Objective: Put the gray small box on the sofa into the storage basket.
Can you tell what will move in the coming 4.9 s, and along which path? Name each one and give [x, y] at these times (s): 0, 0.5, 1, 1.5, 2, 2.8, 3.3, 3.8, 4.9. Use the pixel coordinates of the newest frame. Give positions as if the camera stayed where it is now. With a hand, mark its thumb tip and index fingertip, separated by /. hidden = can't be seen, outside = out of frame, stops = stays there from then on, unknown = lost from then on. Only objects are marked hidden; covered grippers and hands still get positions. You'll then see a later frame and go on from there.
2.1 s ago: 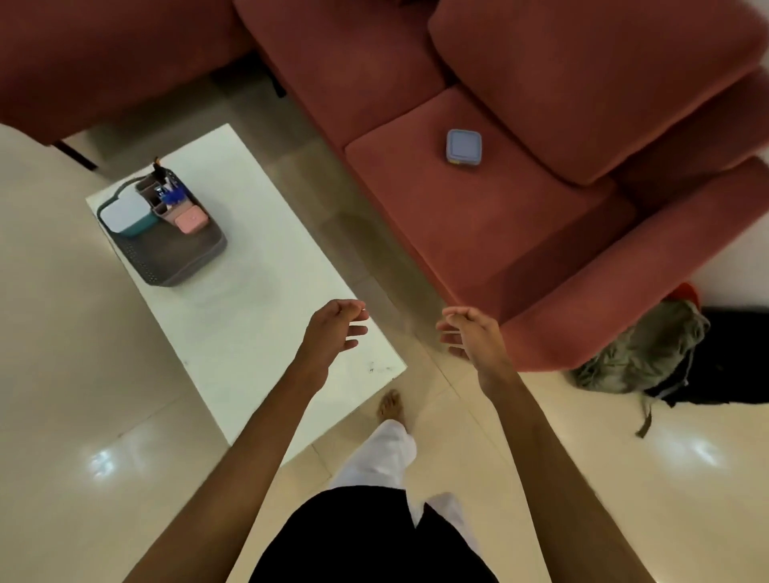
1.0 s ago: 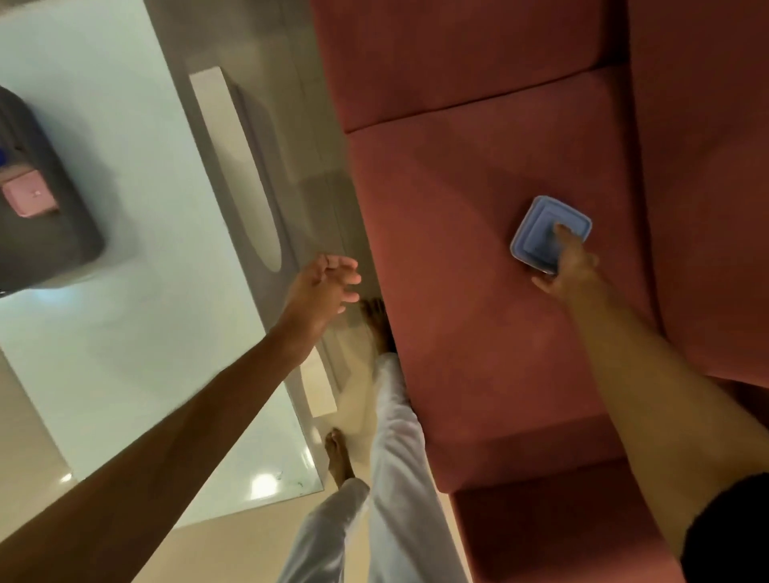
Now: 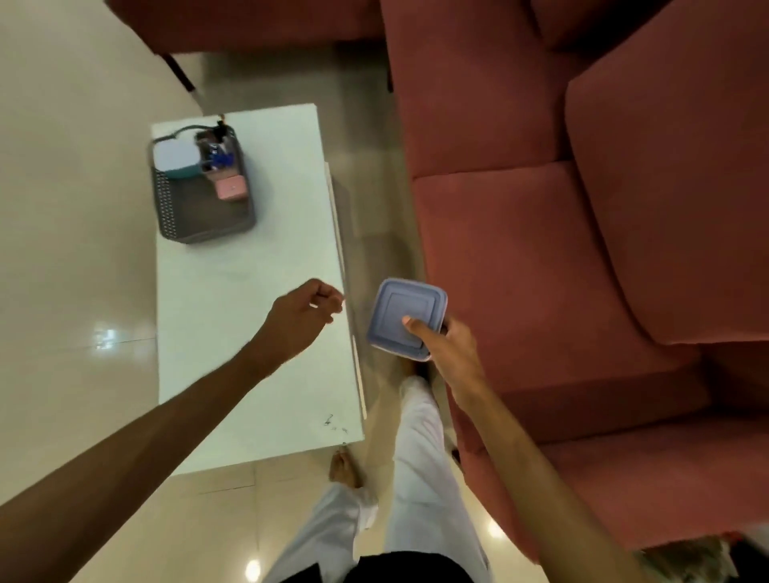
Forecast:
small gray-blue square box: [406, 319] [234, 508] [16, 501] outside outside [9, 135] [66, 143] [172, 191] [187, 184]
left hand: [332, 303]/[339, 304] [90, 492]/[117, 493] outside outside outside outside [27, 63]/[35, 71] [153, 120]/[157, 124] [190, 126]/[195, 135]
right hand: [406, 321]/[413, 319] [262, 481]/[281, 451] [66, 478]/[103, 454] outside outside [36, 164]/[58, 175] [83, 162]/[107, 186] [182, 202]/[191, 215] [213, 234]/[213, 229]

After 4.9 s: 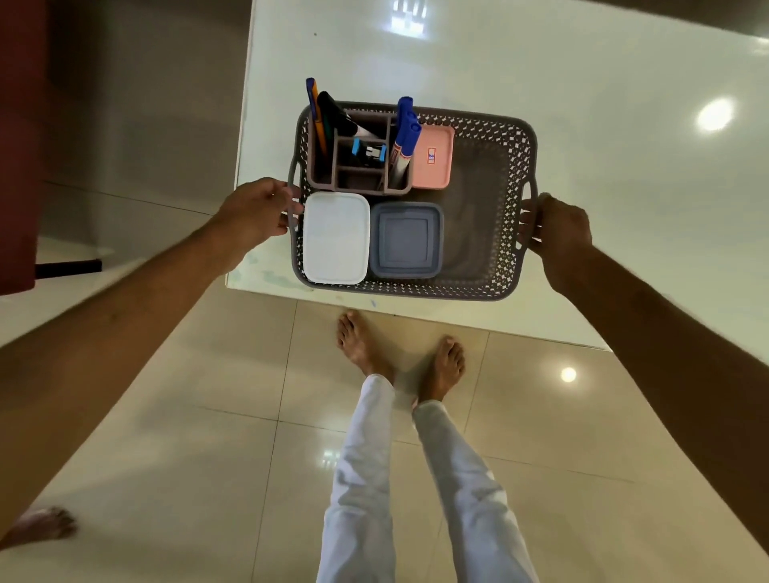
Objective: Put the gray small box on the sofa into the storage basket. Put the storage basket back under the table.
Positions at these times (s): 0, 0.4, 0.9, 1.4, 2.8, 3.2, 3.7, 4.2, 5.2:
small gray-blue square box: [406, 239] [402, 244] [397, 315] [412, 410] [378, 405] [384, 367] [389, 326] [393, 285] [391, 247]
gray plastic storage basket: [413, 202] [409, 205] [400, 274] [418, 363] [386, 382] [392, 344] [396, 303] [402, 265] [400, 229]
left hand: [286, 195]/[300, 198] [282, 184]/[300, 193] [272, 252]/[286, 262] [285, 350]/[298, 365] [316, 368]/[321, 372] [327, 326]/[332, 330] [332, 284]/[337, 289] [331, 244]/[334, 248] [328, 198]/[330, 199]
right hand: [541, 206]/[522, 208] [538, 218]/[515, 212] [537, 273]/[513, 281] [561, 367]/[534, 372] [456, 391]/[445, 393] [459, 360]/[448, 357] [461, 321]/[452, 313] [463, 278]/[459, 266] [461, 239]/[457, 238]

